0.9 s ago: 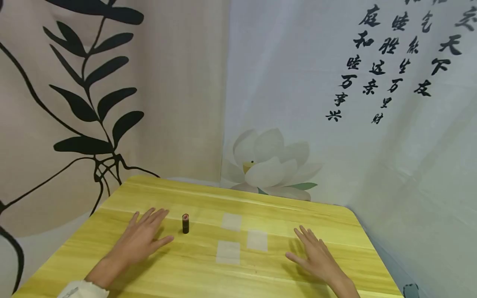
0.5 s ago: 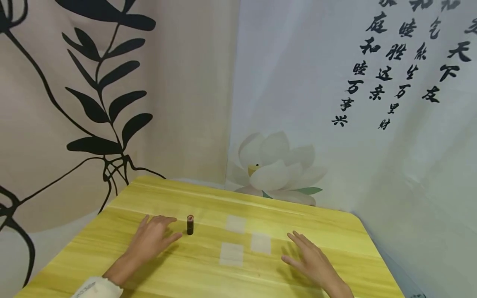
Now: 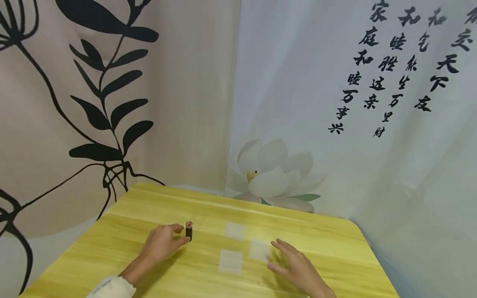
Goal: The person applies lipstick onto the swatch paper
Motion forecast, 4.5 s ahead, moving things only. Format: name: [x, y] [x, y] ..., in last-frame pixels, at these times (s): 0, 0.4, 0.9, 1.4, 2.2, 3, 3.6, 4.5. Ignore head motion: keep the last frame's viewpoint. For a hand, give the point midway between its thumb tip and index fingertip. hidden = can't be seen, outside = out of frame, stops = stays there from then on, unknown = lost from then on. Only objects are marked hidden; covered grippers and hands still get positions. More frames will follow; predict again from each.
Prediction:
black lipstick tube: [189, 236] [188, 234] [189, 234] [188, 234] [196, 236] [219, 243] [229, 248] [236, 251]
clear lipstick cap: [189, 226] [189, 226] [189, 227] [189, 227] [198, 229] [222, 236] [234, 241] [246, 245]
left hand: [183, 234] [184, 236] [187, 238] [186, 238] [195, 240] [218, 249] [228, 252] [236, 254]
right hand: [264, 252] [253, 253] [252, 256] [252, 259] [249, 259] [247, 256] [243, 248] [236, 244]

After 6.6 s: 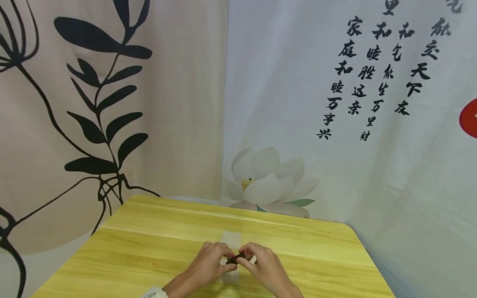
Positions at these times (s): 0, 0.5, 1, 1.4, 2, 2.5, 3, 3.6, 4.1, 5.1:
black lipstick tube: [233, 261] [232, 260] [233, 260] [234, 260] [235, 263] [234, 262] [232, 263] [231, 261] [227, 258] [220, 257]
clear lipstick cap: [244, 255] [245, 253] [245, 253] [244, 254] [247, 255] [246, 256] [244, 256] [248, 251] [263, 247] [304, 252]
left hand: [233, 266] [233, 264] [234, 264] [233, 264] [235, 266] [234, 266] [233, 267] [229, 265] [225, 265] [218, 264]
right hand: [233, 256] [232, 252] [235, 253] [235, 255] [239, 255] [236, 255] [235, 256] [242, 249] [257, 243] [296, 252]

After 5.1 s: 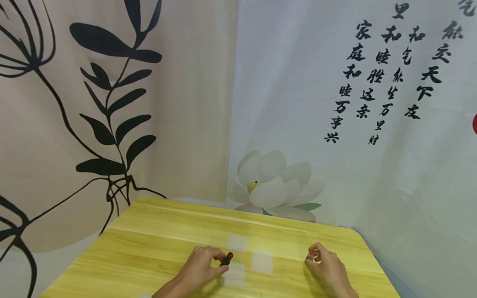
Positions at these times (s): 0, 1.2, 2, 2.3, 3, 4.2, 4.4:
black lipstick tube: [227, 260] [226, 260] [242, 254] [246, 253] stops
left hand: [224, 267] [225, 267] [241, 260] [246, 258] stops
right hand: [303, 256] [306, 261] [258, 247] [242, 249] [241, 249] stops

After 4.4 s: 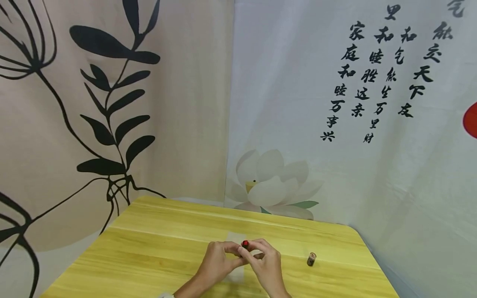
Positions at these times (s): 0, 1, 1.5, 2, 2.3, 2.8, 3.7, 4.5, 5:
black lipstick tube: [244, 247] [241, 244] [228, 225] [232, 229] [231, 231] [232, 231] [232, 239] [233, 244] [232, 245]
left hand: [246, 255] [240, 249] [223, 229] [225, 229] [224, 231] [227, 230] [227, 236] [226, 242] [226, 243]
right hand: [236, 246] [238, 241] [246, 237] [240, 239] stops

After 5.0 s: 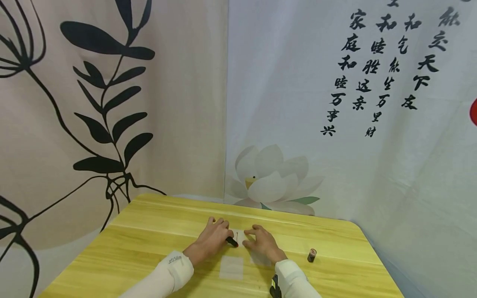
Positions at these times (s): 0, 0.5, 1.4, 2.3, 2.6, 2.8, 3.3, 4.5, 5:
black lipstick tube: [232, 242] [233, 243] [232, 230] [253, 240] [256, 242] [256, 242] [256, 243] [256, 248] [256, 251]
left hand: [225, 240] [226, 239] [225, 231] [247, 239] [250, 239] [250, 239] [250, 239] [249, 246] [249, 248]
right hand: [240, 237] [240, 237] [242, 234] [262, 251] stops

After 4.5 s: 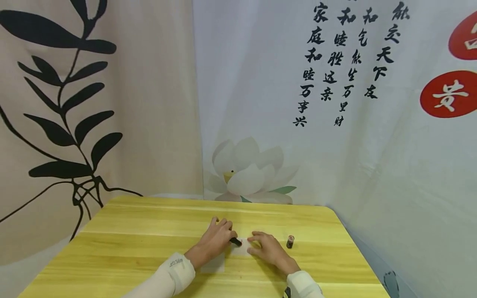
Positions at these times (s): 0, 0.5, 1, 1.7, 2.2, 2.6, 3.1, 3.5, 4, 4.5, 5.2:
black lipstick tube: [236, 242] [235, 244] [235, 245] [235, 248] [236, 249] [235, 250] [220, 234] [208, 239] [206, 249] stops
left hand: [229, 240] [228, 242] [228, 242] [229, 246] [229, 248] [229, 248] [214, 235] [202, 240] [201, 248] [200, 249] [199, 253]
right hand: [243, 244] [243, 245] [243, 245] [243, 245] [243, 245] [242, 245] [241, 244] [231, 242] [213, 258] stops

